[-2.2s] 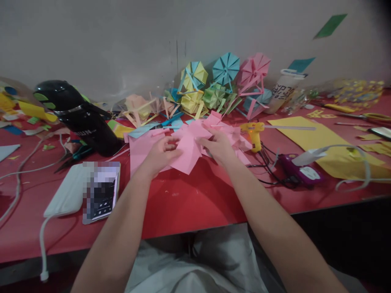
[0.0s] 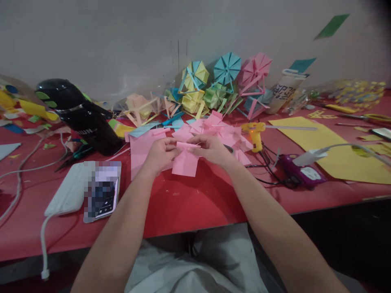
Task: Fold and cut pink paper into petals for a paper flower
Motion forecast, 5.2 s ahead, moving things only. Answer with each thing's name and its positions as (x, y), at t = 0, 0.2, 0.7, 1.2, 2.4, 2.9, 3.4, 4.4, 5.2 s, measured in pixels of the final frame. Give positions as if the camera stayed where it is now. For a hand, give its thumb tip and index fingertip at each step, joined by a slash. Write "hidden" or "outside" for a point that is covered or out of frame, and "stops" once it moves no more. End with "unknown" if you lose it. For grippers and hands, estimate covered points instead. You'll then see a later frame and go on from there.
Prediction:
creased pink paper strip: (186, 156) (189, 163) (190, 165) (190, 162) (185, 154) (185, 150) (179, 146) (186, 147) (189, 149)
left hand: (187, 150)/(184, 143) (191, 154)/(188, 145) (193, 156)/(191, 148) (190, 153)/(188, 142) (186, 142)/(181, 145) (185, 146)/(180, 147) (176, 133)/(176, 138) (188, 145)/(181, 140) (191, 147)/(184, 143)
right hand: (187, 149)/(186, 145) (184, 150)/(183, 150) (184, 149)/(186, 153) (185, 145)/(185, 148) (188, 143)/(189, 145) (189, 147)/(189, 141) (194, 152)/(179, 147) (187, 142)/(192, 146) (189, 141)/(192, 147)

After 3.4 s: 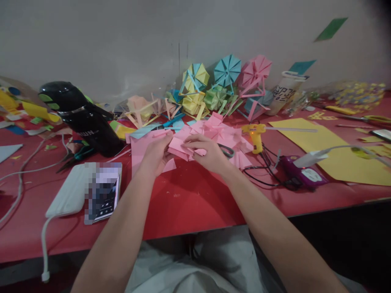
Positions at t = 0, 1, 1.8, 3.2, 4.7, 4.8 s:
creased pink paper strip: (180, 147) (187, 148) (190, 151) (183, 150) stops
left hand: (177, 134)/(177, 139) (189, 146)/(182, 142) (192, 148)/(185, 145) (179, 142)/(176, 148) (182, 149)/(181, 137) (181, 150)/(180, 139)
right hand: (194, 154)/(180, 148) (188, 143)/(193, 147) (190, 142)/(193, 148) (185, 148)/(189, 154) (186, 148)/(184, 139) (182, 156)/(183, 141)

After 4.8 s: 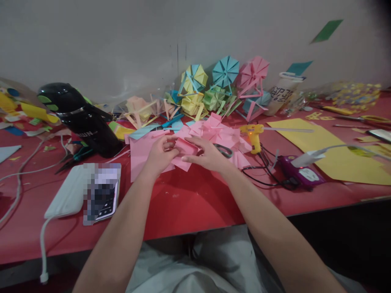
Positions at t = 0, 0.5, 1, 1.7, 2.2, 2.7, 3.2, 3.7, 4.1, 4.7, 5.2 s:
creased pink paper strip: (185, 151) (186, 156) (187, 157) (186, 156) (185, 155) (187, 156) (188, 152) (188, 140) (192, 142) (187, 146) (188, 145)
left hand: (180, 151)/(178, 140) (186, 154)/(179, 143) (183, 154)/(187, 149) (184, 153)/(185, 149) (180, 150)/(179, 143) (185, 141)/(183, 149) (184, 142)/(183, 146) (180, 137)/(179, 139) (188, 152)/(187, 142) (186, 150)/(184, 150) (185, 150)/(183, 150)
right hand: (180, 157)/(182, 142) (192, 143)/(191, 137) (194, 142)/(195, 144) (194, 141)/(195, 143) (187, 145)/(194, 153) (186, 148)/(187, 146) (187, 147)/(190, 143) (193, 136)/(195, 143) (194, 141)/(193, 137) (190, 148)/(184, 142) (189, 145)/(189, 148)

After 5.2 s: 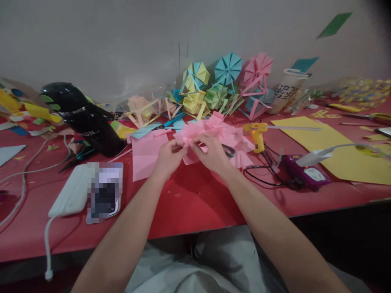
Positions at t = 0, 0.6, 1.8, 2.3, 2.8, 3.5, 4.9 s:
creased pink paper strip: (190, 144) (191, 146) (187, 141) (185, 141) (183, 137) (183, 141) (183, 145)
left hand: (187, 149)/(185, 149) (191, 152)/(190, 151) (186, 138)/(180, 146) (179, 135)/(176, 142) (176, 135)/(175, 140) (180, 135)/(174, 139) (187, 142)/(174, 143)
right hand: (191, 144)/(190, 147) (191, 146)/(187, 147) (185, 151)/(178, 149) (195, 132)/(199, 134) unknown

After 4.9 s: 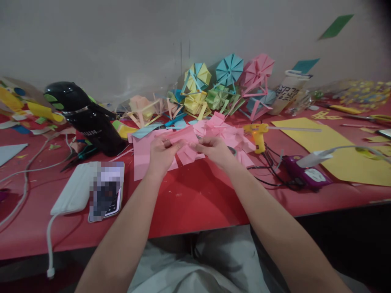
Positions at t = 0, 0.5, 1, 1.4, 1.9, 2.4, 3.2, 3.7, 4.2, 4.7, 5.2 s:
creased pink paper strip: (185, 145) (187, 141) (187, 142) (191, 147) (187, 151) (185, 152) (191, 157) (192, 159) (192, 158) (185, 155) (187, 155)
left hand: (188, 142)/(176, 143) (185, 138)/(175, 144) (183, 140)/(181, 141) (184, 147)/(184, 141) (187, 141)/(183, 145) (183, 140)/(182, 144) (194, 149)/(193, 148) (190, 149)/(195, 148) (191, 148)/(194, 148) (182, 144)/(185, 143) (187, 146)/(188, 142)
right hand: (187, 144)/(199, 152) (193, 144)/(198, 152) (196, 137)/(198, 148) (196, 138)/(200, 134) (193, 147)/(190, 142) (198, 150)/(186, 148) (191, 145)/(193, 150) (192, 143)/(195, 148) (192, 143)/(198, 149) (187, 153)/(187, 151) (190, 145)/(188, 149)

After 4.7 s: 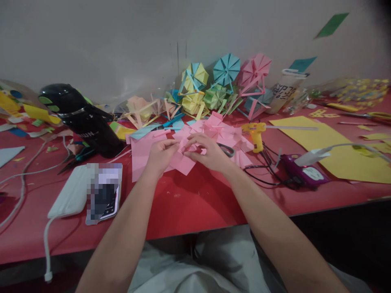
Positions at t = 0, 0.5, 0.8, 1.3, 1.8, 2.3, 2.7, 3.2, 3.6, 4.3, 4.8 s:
left hand: (180, 145)/(182, 143) (185, 147)/(186, 143) (188, 146)/(185, 143) (185, 149)/(186, 148) (187, 148)/(188, 147) (191, 151)/(192, 146) (191, 151)/(190, 147) (183, 148)/(183, 145) (184, 150)/(182, 146) (181, 148)/(180, 144) (178, 146)/(177, 143)
right hand: (185, 154)/(185, 151) (188, 146)/(186, 149) (188, 146)/(188, 150) (186, 147)/(194, 148) (186, 149)/(189, 150) (188, 149)/(187, 152) (188, 148)/(189, 149) (191, 143)/(194, 148) (192, 139)/(197, 147) (189, 142)/(199, 151) (190, 143)/(196, 150)

